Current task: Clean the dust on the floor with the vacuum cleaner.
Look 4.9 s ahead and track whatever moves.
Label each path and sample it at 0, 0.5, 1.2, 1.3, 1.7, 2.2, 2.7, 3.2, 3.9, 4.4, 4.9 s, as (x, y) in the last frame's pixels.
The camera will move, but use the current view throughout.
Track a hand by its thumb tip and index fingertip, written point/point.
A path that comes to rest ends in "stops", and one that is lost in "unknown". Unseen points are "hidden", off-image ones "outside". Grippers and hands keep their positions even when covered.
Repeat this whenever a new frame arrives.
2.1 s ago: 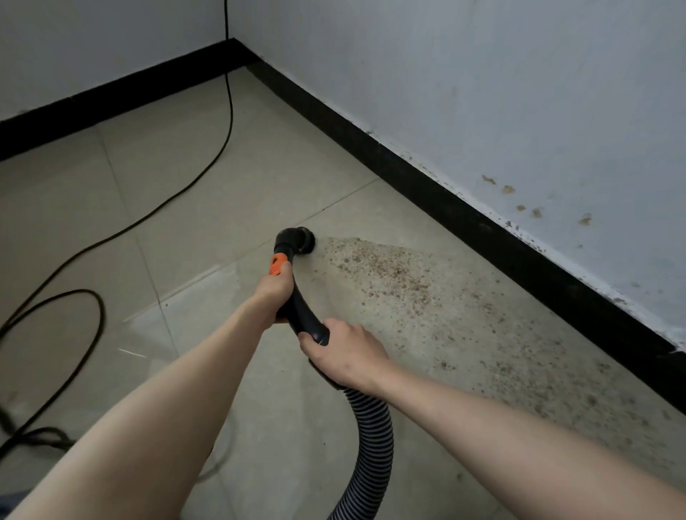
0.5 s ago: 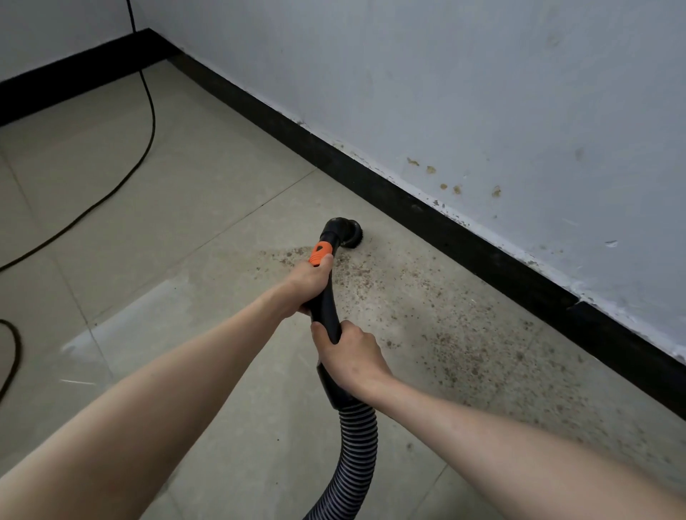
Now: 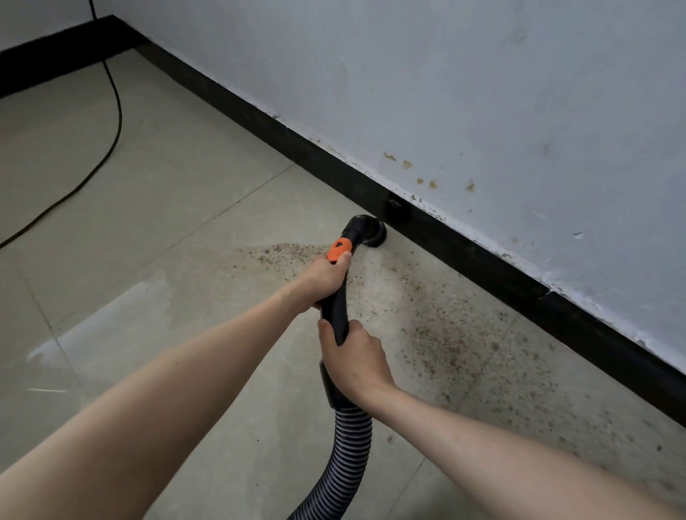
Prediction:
black vacuum hose handle with brush nozzle: (336, 308) (309, 293) (136, 352) (120, 362) (146, 355) (201, 352) (209, 324) (236, 383) (257, 400) (229, 337) (240, 319)
left hand: (348, 251)/(339, 271) (319, 236)/(309, 258) (107, 290)/(126, 322) (82, 304)/(109, 333) (115, 298)/(130, 330) (178, 294)/(189, 320) (195, 269)/(204, 297) (208, 321)/(220, 346) (225, 339)/(240, 362) (219, 280)/(229, 311) (233, 266)/(243, 296)
right hand: (323, 314)/(335, 334) (298, 297)/(309, 319) (113, 363)/(145, 384) (98, 376)/(133, 394) (122, 365)/(149, 389) (179, 364)/(207, 389) (191, 335)/(214, 360) (223, 400)/(251, 424) (238, 421)/(271, 446) (211, 346)/(233, 375) (224, 327)/(245, 354)

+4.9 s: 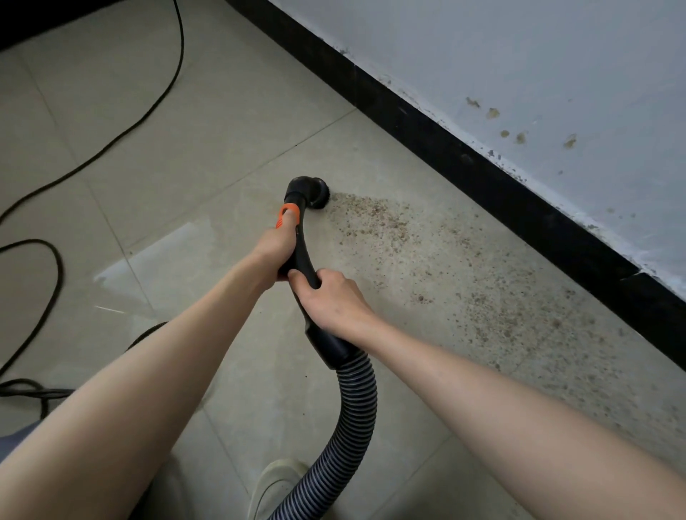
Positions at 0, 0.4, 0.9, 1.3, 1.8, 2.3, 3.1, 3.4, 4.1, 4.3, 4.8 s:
black vacuum hose handle with brush nozzle: (301, 261) (338, 263) (392, 270) (435, 265) (422, 257) (301, 279) (264, 279) (281, 285) (288, 320) (300, 324) (353, 326)
left hand: (296, 207)/(302, 240) (339, 206)/(339, 242) (400, 213)/(393, 249) (447, 206)/(430, 243) (437, 180)/(411, 222) (306, 184)/(296, 216) (264, 197)/(280, 232) (270, 208)/(291, 236) (281, 246)/(283, 269) (299, 245)/(300, 272) (360, 246)/(354, 270)
right hand: (290, 265)/(307, 294) (329, 266)/(337, 294) (383, 270)/(389, 304) (431, 267)/(429, 293) (424, 263)/(417, 283) (282, 348)/(319, 332) (266, 342)/(288, 361) (285, 344)/(308, 354) (293, 361)/(316, 380) (302, 368)/(325, 389) (357, 365)/(369, 393)

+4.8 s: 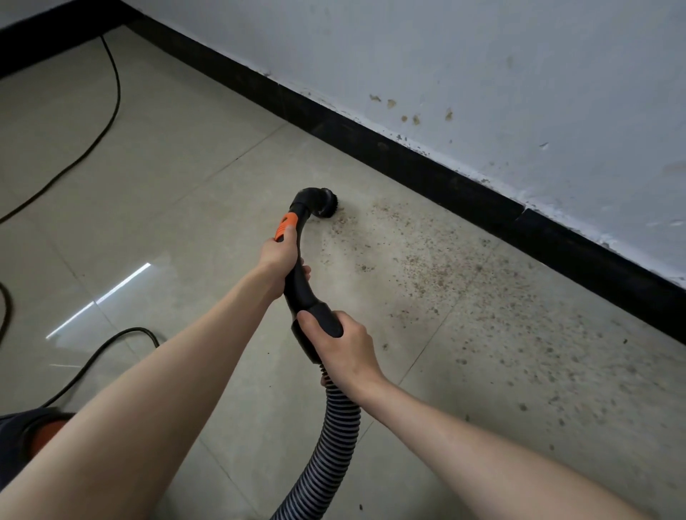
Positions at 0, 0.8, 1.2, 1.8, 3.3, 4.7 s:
black vacuum hose handle with brush nozzle: (297, 286) (376, 237) (394, 263) (272, 293) (364, 287) (267, 305)
left hand: (295, 221)/(296, 246) (370, 179)/(362, 204) (393, 200)/(384, 231) (247, 230)/(246, 256) (365, 230)/(359, 252) (249, 245)/(255, 267)
right hand: (299, 309)/(315, 334) (387, 250)/(396, 279) (403, 280)/(417, 311) (294, 315)/(320, 337) (363, 301)/(376, 330) (274, 326)/(293, 346)

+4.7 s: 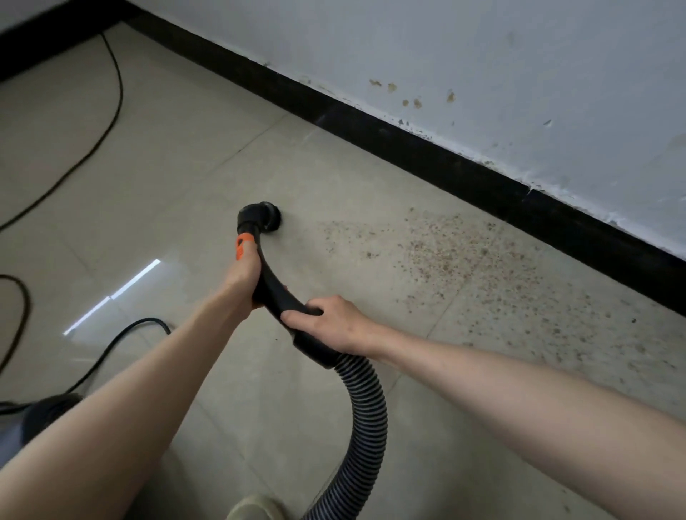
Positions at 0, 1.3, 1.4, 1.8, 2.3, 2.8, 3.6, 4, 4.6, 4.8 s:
black vacuum hose handle with brush nozzle: (273, 292) (311, 306) (307, 303) (299, 307) (345, 349) (327, 287) (369, 379) (362, 335) (368, 319) (386, 327)
left hand: (254, 234)/(260, 256) (298, 252)/(305, 277) (295, 246)/(302, 272) (285, 252)/(295, 279) (335, 304)/(338, 322) (322, 239)/(324, 261) (356, 320)/(361, 344) (352, 280)/(356, 305) (363, 265)/(365, 291) (379, 269)/(381, 297)
right hand: (281, 310)/(300, 330) (301, 327)/(326, 339) (298, 321)/(323, 333) (291, 328)/(316, 338) (341, 374)/(365, 396) (314, 295)/(334, 324) (358, 402)/(388, 431) (350, 348)/(373, 377) (355, 330)/(374, 360) (371, 338)/(390, 366)

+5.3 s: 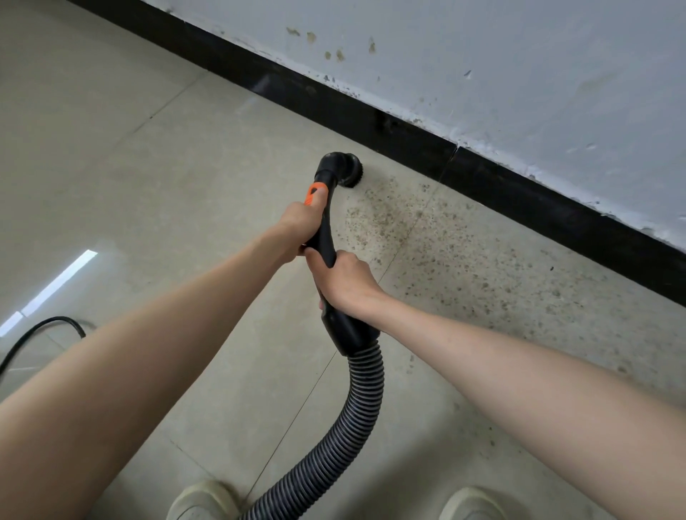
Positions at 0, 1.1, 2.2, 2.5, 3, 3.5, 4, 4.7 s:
black vacuum hose handle with brush nozzle: (322, 239) (332, 233) (236, 242) (218, 319) (195, 443) (263, 465) (310, 483) (377, 420)
left hand: (325, 184)/(322, 219) (338, 171)/(334, 205) (215, 170)/(226, 202) (169, 252)/(194, 276) (128, 386)/(146, 391) (216, 403)/(217, 409) (266, 423)/(264, 423) (356, 357)/(343, 368)
right hand: (306, 247)/(318, 275) (317, 242)/(327, 269) (256, 317)/(283, 328) (269, 375)/(295, 398) (225, 492)/(252, 467) outside/(334, 504) outside (380, 470)/(412, 466)

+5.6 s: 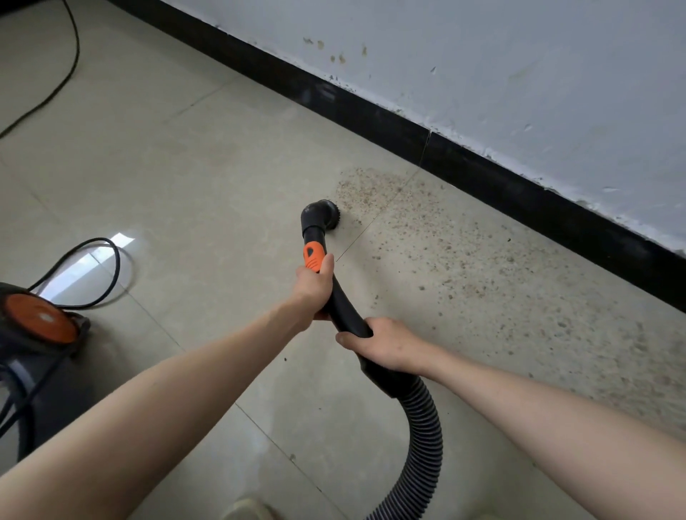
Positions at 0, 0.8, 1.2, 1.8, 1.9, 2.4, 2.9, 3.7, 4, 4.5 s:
black vacuum hose handle with brush nozzle: (340, 308) (326, 233) (345, 208) (399, 247) (405, 253) (403, 258) (333, 215) (346, 233) (357, 242) (376, 245)
left hand: (331, 254)/(321, 275) (334, 188)/(326, 207) (353, 161)/(346, 184) (410, 197)/(398, 216) (416, 201)/(404, 221) (415, 211)/(411, 234) (342, 158)/(340, 181) (357, 185)/(351, 206) (362, 193)/(359, 220) (380, 199)/(380, 227)
right hand: (334, 331)/(356, 347) (316, 244)/(329, 263) (335, 212)/(348, 233) (386, 258)/(394, 275) (396, 265)/(408, 278) (393, 274)/(399, 281) (313, 232)/(336, 240) (333, 252)/(346, 265) (342, 256)/(355, 274) (356, 258)/(371, 275)

